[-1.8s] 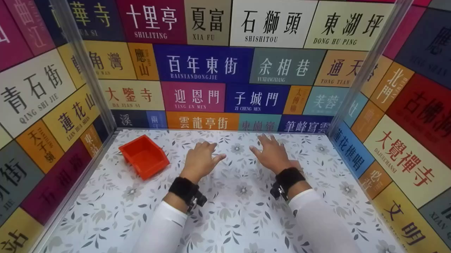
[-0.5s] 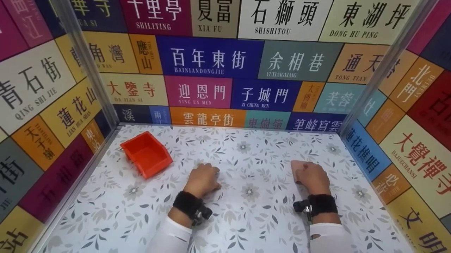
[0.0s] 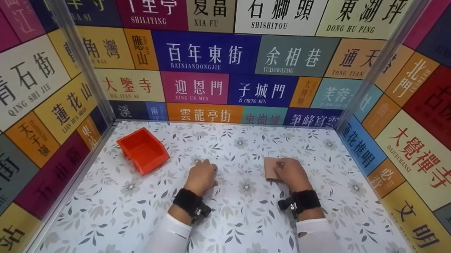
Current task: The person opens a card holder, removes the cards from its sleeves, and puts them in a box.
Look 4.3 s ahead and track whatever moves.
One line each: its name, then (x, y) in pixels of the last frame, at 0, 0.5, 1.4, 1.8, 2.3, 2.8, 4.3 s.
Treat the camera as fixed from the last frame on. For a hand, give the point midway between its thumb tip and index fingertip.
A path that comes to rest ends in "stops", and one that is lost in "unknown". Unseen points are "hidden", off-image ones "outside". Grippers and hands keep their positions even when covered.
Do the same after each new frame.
pink card holder: (273, 169) (242, 174) (233, 176) (233, 177) (233, 176) stops
left hand: (219, 177) (228, 175) (234, 176) (234, 174) (235, 178) (234, 178) (235, 168)
right hand: (280, 161) (249, 170) (239, 171) (240, 172) (243, 173) (246, 170) (249, 166)

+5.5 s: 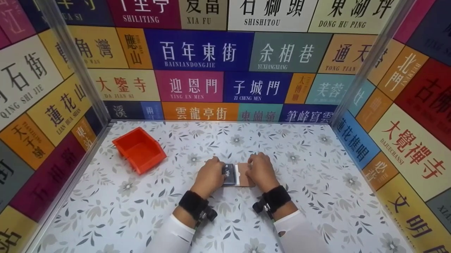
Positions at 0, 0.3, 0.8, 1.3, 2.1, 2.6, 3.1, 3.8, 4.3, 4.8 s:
black card: (229, 174) (229, 174) (229, 174) (230, 175) (231, 174) (231, 174) (233, 172) (241, 163) (234, 159) (233, 162)
left hand: (229, 170) (228, 171) (229, 172) (230, 173) (231, 174) (230, 174) (229, 175) (229, 173) (231, 156) (234, 156)
right hand: (254, 165) (252, 162) (244, 168) (242, 165) (241, 166) (241, 166) (241, 165) (248, 158) (243, 156) (239, 160)

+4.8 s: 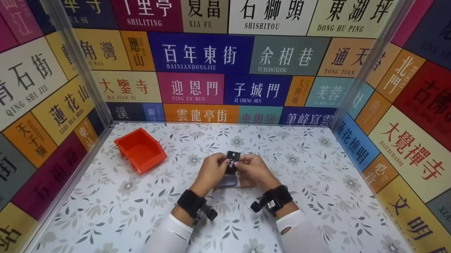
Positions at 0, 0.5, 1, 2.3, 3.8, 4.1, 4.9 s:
black card: (233, 162) (230, 162) (218, 156) (153, 146) hidden hidden (147, 159)
left hand: (234, 157) (232, 156) (220, 151) (150, 146) (165, 158) (167, 158) (191, 139)
right hand: (239, 160) (241, 161) (245, 170) stops

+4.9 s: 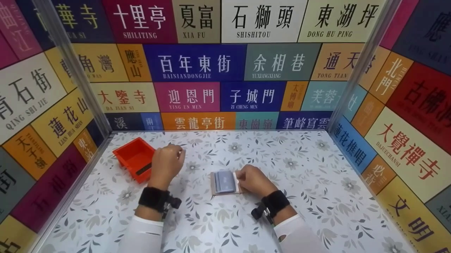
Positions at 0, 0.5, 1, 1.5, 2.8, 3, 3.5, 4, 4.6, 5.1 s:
left hand: (188, 147) (222, 166) (230, 179) (228, 181) (229, 185) (229, 185) (229, 185) (229, 183) (228, 187) (227, 188)
right hand: (243, 177) (244, 177) (243, 178) (243, 177) (240, 174) (236, 173) (233, 180) (240, 176) (250, 173) (251, 176)

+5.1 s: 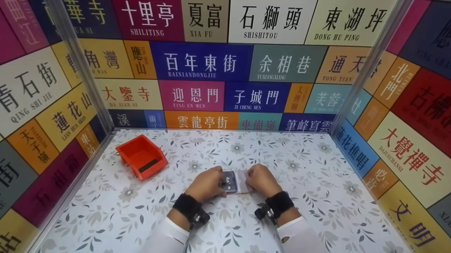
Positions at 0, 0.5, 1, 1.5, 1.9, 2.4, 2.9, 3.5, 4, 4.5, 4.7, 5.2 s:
black card: (228, 181) (228, 181) (229, 181) (229, 182) (229, 181) (230, 181) (230, 181) (230, 181) (231, 180) (231, 179) (235, 179) (242, 174)
right hand: (254, 177) (253, 174) (248, 177) (248, 178) (249, 178) (243, 173) (240, 173) (240, 174) (242, 173) (238, 173) (241, 173) (249, 168)

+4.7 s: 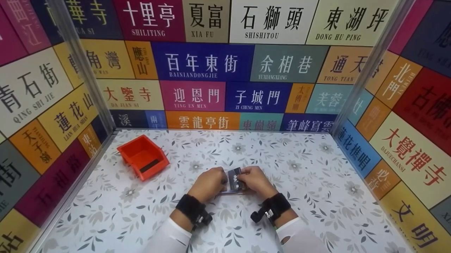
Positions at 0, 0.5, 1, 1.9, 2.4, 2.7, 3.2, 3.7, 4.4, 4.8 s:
black card: (236, 179) (243, 174) (238, 167) (233, 169) (229, 167) (228, 167) (226, 166) (216, 162) hidden hidden
left hand: (230, 184) (231, 184) (231, 166) (234, 163) (231, 163) (230, 162) (229, 161) (217, 158) (173, 150) (159, 151)
right hand: (242, 173) (250, 168) (245, 164) (240, 166) (240, 168) (245, 173) (247, 180) stops

